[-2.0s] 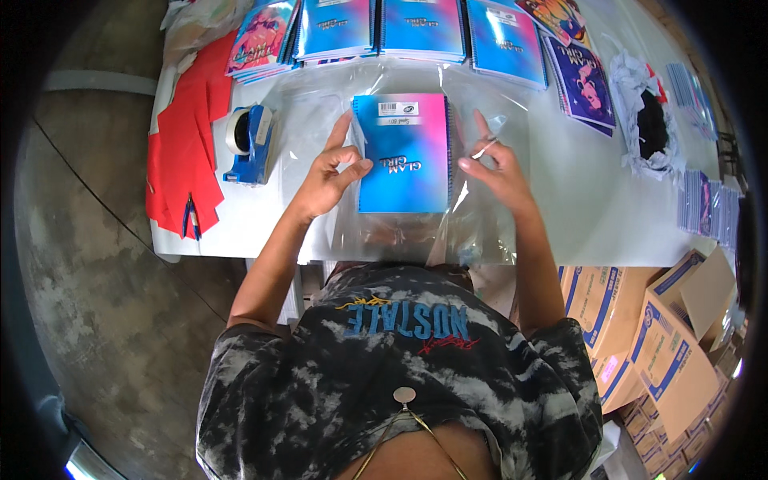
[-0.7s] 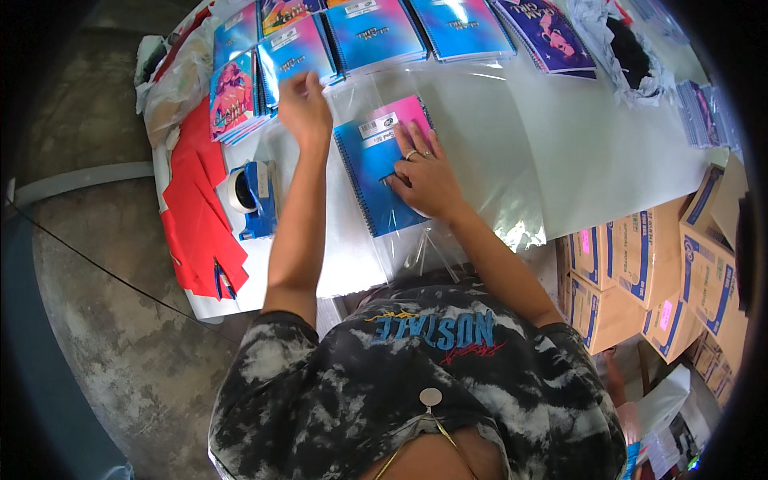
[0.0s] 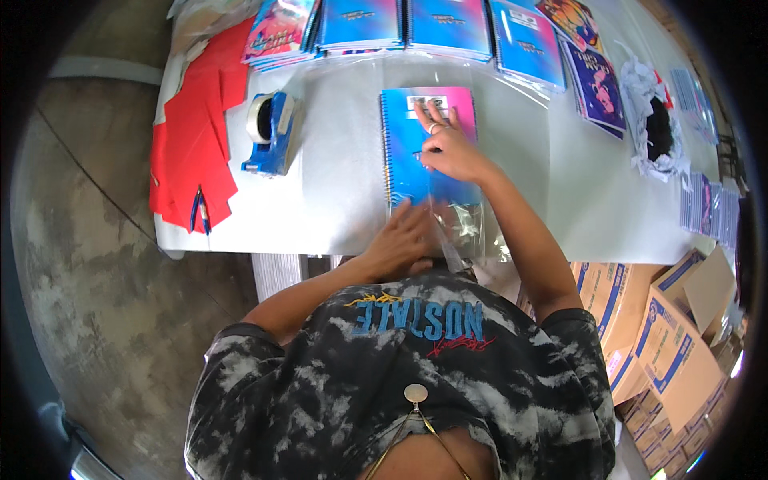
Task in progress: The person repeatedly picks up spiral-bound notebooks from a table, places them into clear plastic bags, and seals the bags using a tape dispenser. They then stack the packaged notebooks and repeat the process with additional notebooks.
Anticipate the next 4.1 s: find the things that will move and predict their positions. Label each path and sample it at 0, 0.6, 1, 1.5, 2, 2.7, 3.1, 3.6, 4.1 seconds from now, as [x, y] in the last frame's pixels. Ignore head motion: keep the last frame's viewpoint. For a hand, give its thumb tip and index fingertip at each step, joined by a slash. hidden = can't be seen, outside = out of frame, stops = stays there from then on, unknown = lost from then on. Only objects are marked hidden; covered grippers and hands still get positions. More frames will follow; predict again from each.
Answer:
stack of spiral notebooks: [430, 146] [435, 144] [429, 148] [430, 145] [429, 112] [421, 113] [427, 110] stops
clear plastic wrapper: [434, 168] [435, 167] [430, 171] [431, 158] [429, 130] [422, 114] [434, 116] [425, 124] [429, 125]
left hand: [421, 238]/[421, 201] [242, 169]/[258, 166] [373, 113]/[372, 115] [394, 125]/[381, 108] [390, 127]/[378, 99] [409, 47]/[415, 22] [433, 123]/[442, 107] [259, 144]/[261, 150] [247, 133]/[265, 134]
right hand: [424, 158]/[436, 169] [436, 160]/[417, 106] [431, 162]/[424, 83] [454, 130]/[483, 103] [470, 96]/[486, 77] [435, 133]/[418, 108] [452, 119]/[459, 102] [449, 119]/[451, 124] [455, 113]/[457, 122]

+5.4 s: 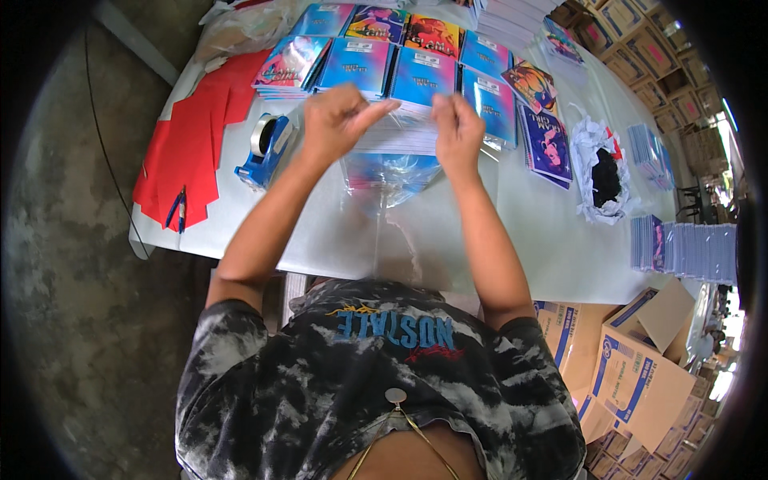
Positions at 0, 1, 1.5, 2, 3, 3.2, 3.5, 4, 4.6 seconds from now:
stack of spiral notebooks: [394, 152] [396, 145] [388, 146] [391, 149] [393, 140] [391, 146] [390, 147] [514, 233] [670, 240]
clear plastic wrapper: [391, 162] [396, 145] [388, 146] [391, 160] [391, 148] [391, 150] [389, 153] [514, 233] [670, 240]
left hand: [380, 107]/[362, 103] [404, 158]/[400, 128] [378, 61]/[380, 47] [357, 181]/[363, 182] [390, 155]/[392, 181] [380, 169]/[374, 194] [350, 189]/[334, 158] [479, 228]/[505, 204] [570, 218]/[589, 206]
right hand: [436, 102]/[437, 111] [408, 161]/[408, 140] [396, 166]/[389, 142] [411, 164]/[408, 164] [412, 158]/[412, 156] [407, 166]/[422, 121] [387, 164]/[389, 116] [549, 281]/[544, 268] [666, 265]/[663, 258]

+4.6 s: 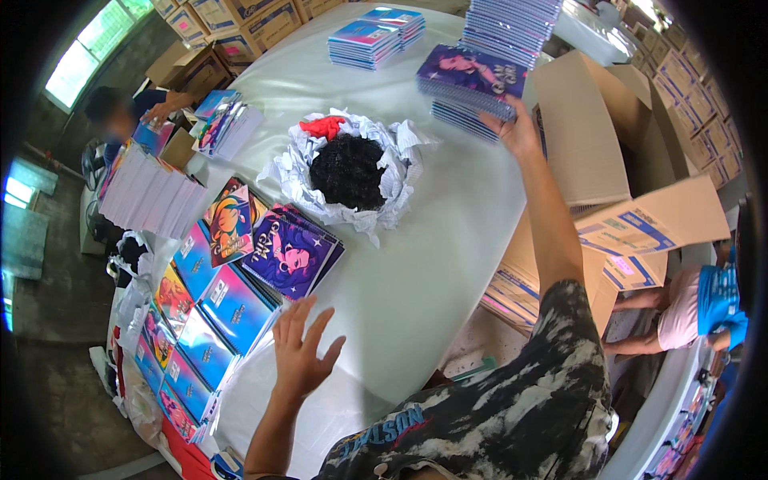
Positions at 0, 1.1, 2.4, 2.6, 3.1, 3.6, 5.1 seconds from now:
purple Glam Girl notebook with blue back: [289, 251] [375, 250] [294, 421] [294, 421] hidden hidden hidden
orange Glam Girl notebook with blue back: [238, 308] [237, 307] [280, 440] [280, 440] hidden hidden hidden
multicolored Glam Girl notebook with blue back: [188, 386] [188, 386] [187, 389] [184, 393] [237, 474] [286, 437] hidden
yellow and dark Glam Girl notebook with blue back: [206, 348] [206, 348] [206, 348] [213, 337] [251, 403] [275, 406] hidden
pink Glam Girl notebook: [178, 414] [178, 414] [178, 414] [178, 414] [178, 414] [177, 413] [291, 434]
blue and pink spiral notebook: [149, 364] [149, 364] [149, 364] [149, 364] [149, 364] [149, 364] [136, 382]
blue and pink spiral notebook: [194, 256] [194, 256] [194, 256] [194, 256] [194, 256] [194, 256] [171, 285]
left hand: [341, 340]/[332, 313] [278, 309]/[248, 294] [214, 389]/[193, 384] [197, 422]/[195, 415] [203, 469]/[190, 457] [195, 405]/[179, 410] [126, 378]/[124, 378]
right hand: [508, 99]/[497, 95] [404, 263]/[403, 258] [218, 367]/[216, 350] [211, 363]/[209, 333] [275, 405]/[264, 383] [311, 429]/[297, 410] [158, 288]/[160, 284]

